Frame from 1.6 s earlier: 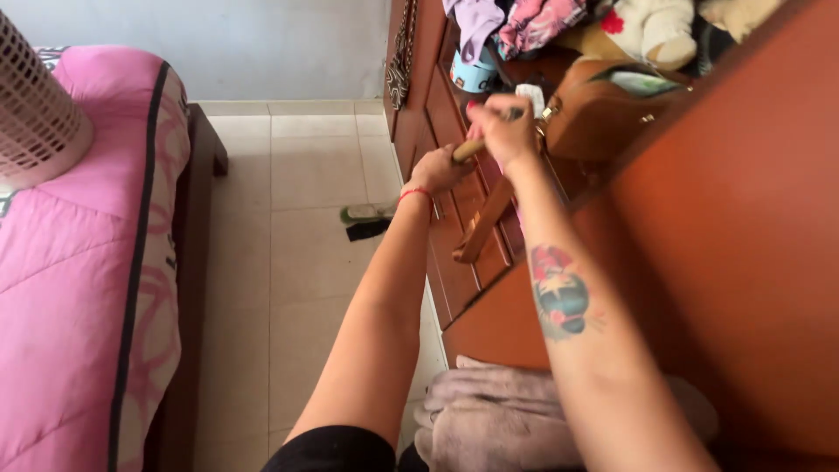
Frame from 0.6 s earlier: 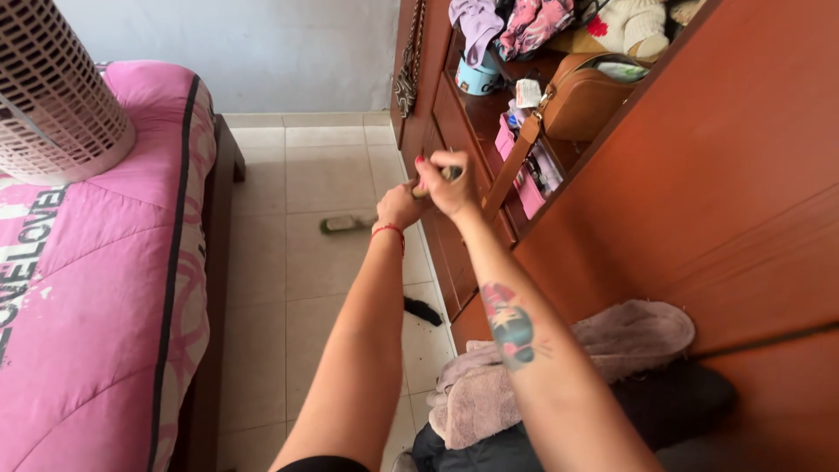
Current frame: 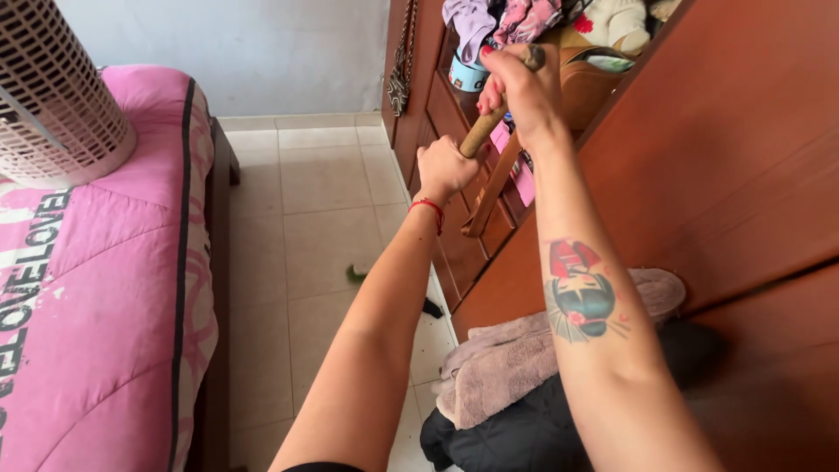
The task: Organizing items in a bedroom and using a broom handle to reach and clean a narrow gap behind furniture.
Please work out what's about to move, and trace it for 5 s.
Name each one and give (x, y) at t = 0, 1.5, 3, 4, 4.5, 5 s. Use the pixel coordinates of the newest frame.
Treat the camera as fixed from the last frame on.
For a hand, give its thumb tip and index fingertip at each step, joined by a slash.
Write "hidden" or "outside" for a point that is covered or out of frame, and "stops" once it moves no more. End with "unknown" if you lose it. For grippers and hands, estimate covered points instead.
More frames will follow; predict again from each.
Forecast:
wooden-handled broom with green bristles: (452, 164) (435, 238) (416, 309) (325, 273) (364, 251) (383, 309)
left hand: (489, 153)/(462, 162) (464, 224)/(444, 217) (459, 235)/(456, 232) (373, 231)/(363, 221) (410, 229)/(384, 226) (427, 233)/(419, 221)
right hand: (485, 54)/(500, 87) (445, 192)/(454, 217) (389, 197)/(416, 227) (284, 228)/(305, 249) (334, 180)/(362, 212) (337, 191)/(373, 230)

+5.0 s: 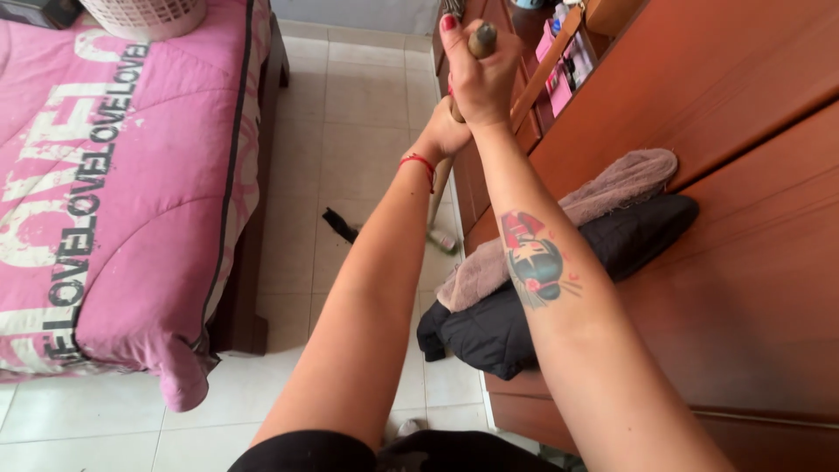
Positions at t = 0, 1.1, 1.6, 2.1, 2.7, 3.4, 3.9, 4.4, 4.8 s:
wooden-handled broom with green bristles: (444, 168) (424, 109) (407, 112) (348, 166) (252, 166) (297, 118) (299, 136) (342, 115) (393, 87)
left hand: (489, 121)/(482, 114) (447, 101)/(438, 118) (435, 100)/(424, 113) (387, 112)/(379, 115) (305, 149)/(303, 141) (324, 119)/(314, 124) (315, 117)/(312, 117) (367, 102)/(364, 86) (433, 56)/(427, 49)
right hand: (446, 25)/(462, 72) outside/(435, 39) outside/(405, 37) (290, 1)/(326, 52) (242, 123)/(253, 145) (254, 46)/(264, 69) (290, 93)/(300, 106) (349, 36)/(366, 54) (435, 17)/(448, 14)

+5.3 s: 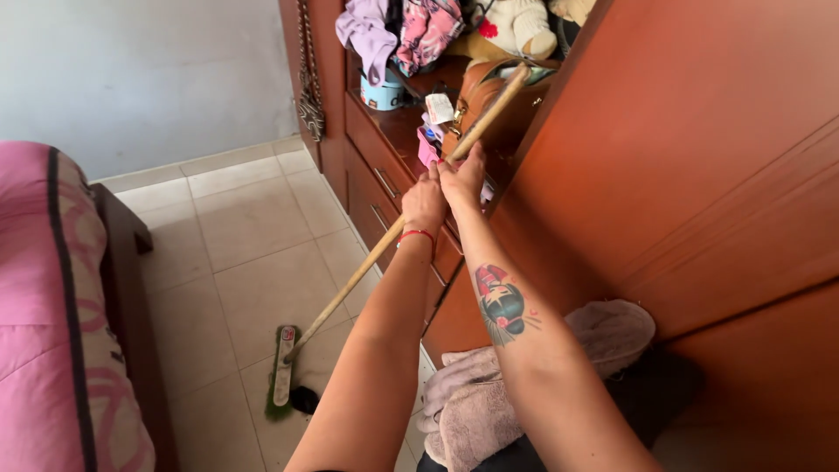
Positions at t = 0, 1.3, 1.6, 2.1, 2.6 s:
wooden-handled broom with green bristles: (391, 236) (420, 293) stops
dusty pink towel: (492, 400) (492, 400) (544, 337) (551, 295) (554, 422)
black jacket: (629, 400) (629, 400) (575, 401) (556, 384) (577, 403)
left hand: (438, 185)/(430, 161) (625, 374)/(623, 317) (647, 365)/(603, 304) (604, 311)/(593, 288) (746, 376)/(656, 336)
right hand: (440, 160)/(467, 135) (632, 358)/(646, 342) (662, 376)/(721, 364) (655, 370)/(662, 365) (711, 372)/(735, 364)

